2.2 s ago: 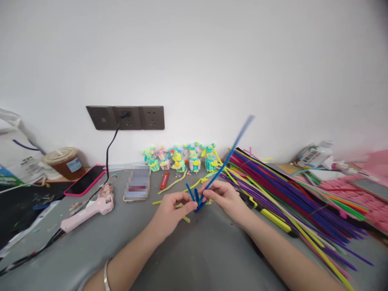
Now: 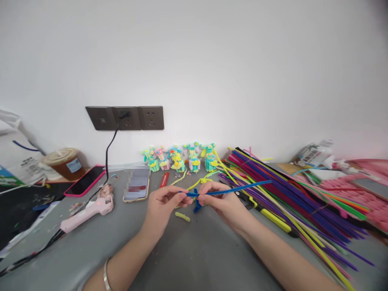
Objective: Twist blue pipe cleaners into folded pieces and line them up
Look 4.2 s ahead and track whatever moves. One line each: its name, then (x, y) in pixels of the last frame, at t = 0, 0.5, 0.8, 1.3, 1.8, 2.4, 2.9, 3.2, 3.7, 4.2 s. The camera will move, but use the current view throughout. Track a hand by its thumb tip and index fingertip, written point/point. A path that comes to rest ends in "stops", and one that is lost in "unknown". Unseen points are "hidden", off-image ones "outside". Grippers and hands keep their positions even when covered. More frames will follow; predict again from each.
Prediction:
blue pipe cleaner: (219, 192) (233, 211) (235, 215) (233, 209) (229, 197) (202, 201) (204, 191) (205, 196) (205, 197) (203, 192)
left hand: (186, 192)/(187, 192) (194, 196)/(191, 195) (189, 192)/(188, 192) (193, 197)/(192, 196) (195, 196)/(192, 205) (209, 234)/(201, 236) (202, 205)/(206, 215) (203, 207)/(209, 221) (205, 215)/(204, 228) (203, 210)/(204, 219)
right hand: (197, 197)/(201, 197) (195, 201)/(199, 202) (195, 201)/(200, 203) (196, 199)/(203, 205) (198, 202)/(199, 202) (201, 212)/(202, 212) (201, 195)/(202, 193) (204, 197)/(203, 194) (202, 198)/(202, 197) (201, 191)/(203, 189)

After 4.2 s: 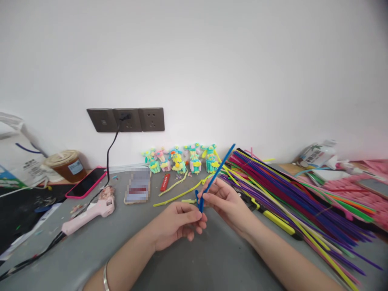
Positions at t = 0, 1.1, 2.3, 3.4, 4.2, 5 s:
blue pipe cleaner: (205, 194) (208, 217) (211, 204) (202, 212) (202, 205) (200, 203)
left hand: (205, 212)/(205, 222) (196, 198)/(196, 200) (195, 200)/(193, 203) (205, 227)/(203, 234) (207, 220)/(207, 239) (203, 209)/(204, 215)
right hand: (203, 193)/(205, 191) (204, 208)/(202, 218) (202, 204)/(198, 208) (201, 219)/(200, 219) (202, 209)/(205, 204) (202, 201)/(201, 198)

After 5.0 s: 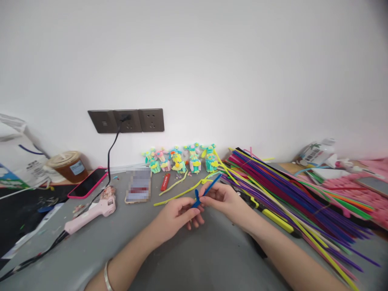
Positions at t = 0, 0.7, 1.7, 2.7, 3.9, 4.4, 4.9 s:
blue pipe cleaner: (199, 202) (199, 209) (203, 203) (208, 218) (202, 203) (199, 204) (198, 204)
left hand: (202, 208)/(204, 214) (203, 215)/(200, 218) (200, 209)/(199, 212) (205, 227)/(210, 235) (202, 204)/(208, 214) (202, 207)/(200, 215) (203, 208)/(198, 217)
right hand: (201, 199)/(201, 197) (198, 205)/(199, 203) (201, 204)/(203, 204) (210, 224)/(206, 221) (200, 200)/(204, 201) (199, 202)/(200, 202) (199, 200)/(200, 193)

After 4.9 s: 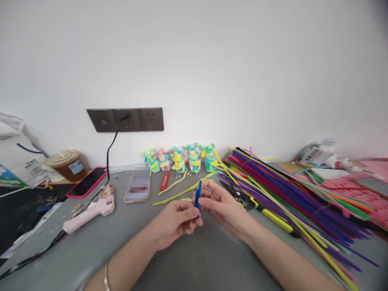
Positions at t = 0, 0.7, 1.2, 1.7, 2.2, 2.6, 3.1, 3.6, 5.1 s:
left hand: (202, 208)/(197, 217) (201, 202)/(194, 200) (199, 204)/(199, 210) (204, 204)/(201, 211) (203, 205)/(202, 213) (205, 207)/(200, 213) (198, 203)/(190, 211) (197, 206)/(191, 214) (192, 200)/(194, 200)
right hand: (198, 199)/(199, 192) (199, 195)/(201, 193) (198, 193)/(201, 196) (196, 196)/(199, 197) (201, 190)/(201, 193) (201, 191)/(201, 192) (198, 197)/(193, 193) (198, 201)/(193, 194) (199, 193)/(197, 197)

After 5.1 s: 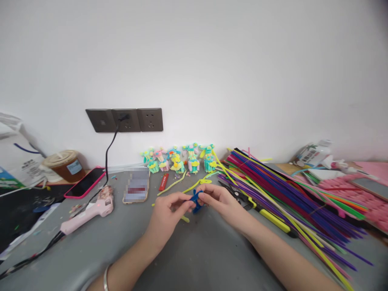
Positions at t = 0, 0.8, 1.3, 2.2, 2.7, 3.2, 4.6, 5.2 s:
blue pipe cleaner: (192, 200) (186, 204) (186, 203) (183, 195) (179, 191) (183, 194) (196, 207) (196, 209)
folded blue pipe cleaner piece: hidden (195, 195) (195, 195) hidden hidden (209, 190) (201, 207) (201, 208)
folded blue pipe cleaner piece: (198, 208) (198, 208) (198, 208) (198, 205) (199, 202) (210, 221) (205, 210) (203, 211)
left hand: (191, 201)/(193, 201) (192, 204)/(197, 200) (190, 202)/(193, 204) (185, 196)/(188, 195) (184, 192)/(180, 191) (190, 196)/(182, 198) (197, 203)/(194, 206) (199, 204)/(196, 203)
right hand: (198, 194)/(196, 198) (191, 202)/(197, 207) (194, 198)/(195, 204) (204, 203)/(192, 203) (203, 199)/(197, 203) (202, 190)/(200, 189) (196, 202)/(201, 206) (193, 204)/(201, 204)

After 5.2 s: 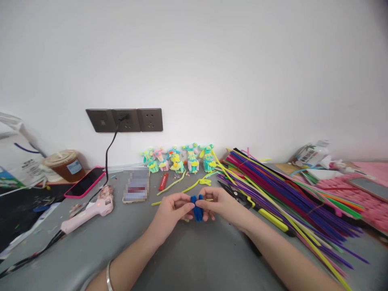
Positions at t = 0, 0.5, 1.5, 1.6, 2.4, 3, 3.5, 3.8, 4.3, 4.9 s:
blue pipe cleaner: (196, 208) (198, 216) (202, 224) stops
folded blue pipe cleaner piece: (200, 207) (201, 214) (206, 225) (206, 226) stops
folded blue pipe cleaner piece: (202, 210) (205, 217) (209, 226) (210, 226) stops
folded yellow pipe cleaner piece: (182, 217) (182, 217) (182, 217) (182, 217) (187, 206) (192, 204) (191, 202) stops
folded yellow pipe cleaner piece: (179, 205) (179, 205) (179, 205) (179, 205) (183, 202) (193, 201) (193, 199) stops
folded yellow pipe cleaner piece: (186, 201) (186, 201) (186, 201) (186, 201) (191, 198) (195, 198) (195, 196) (194, 198) (192, 195) (192, 195)
folded yellow pipe cleaner piece: (205, 200) (205, 200) (205, 200) (205, 200) (204, 198) (198, 195) stops
left hand: (198, 204)/(195, 203) (204, 215)/(201, 213) (185, 221)/(185, 199) (185, 228)/(188, 201) (181, 207)/(190, 197) (188, 207)/(194, 203) (192, 213)/(205, 207) (192, 212)/(200, 210) (183, 207)/(191, 189) (170, 194)/(177, 196)
right hand: (193, 203)/(201, 203) (194, 210)/(206, 212) (199, 218)/(205, 215) (201, 212)/(210, 212) (208, 199)/(205, 200) (201, 195)/(200, 193) (205, 192)/(198, 191) (204, 194)/(195, 193) (207, 189)/(201, 188) (260, 171)/(255, 170)

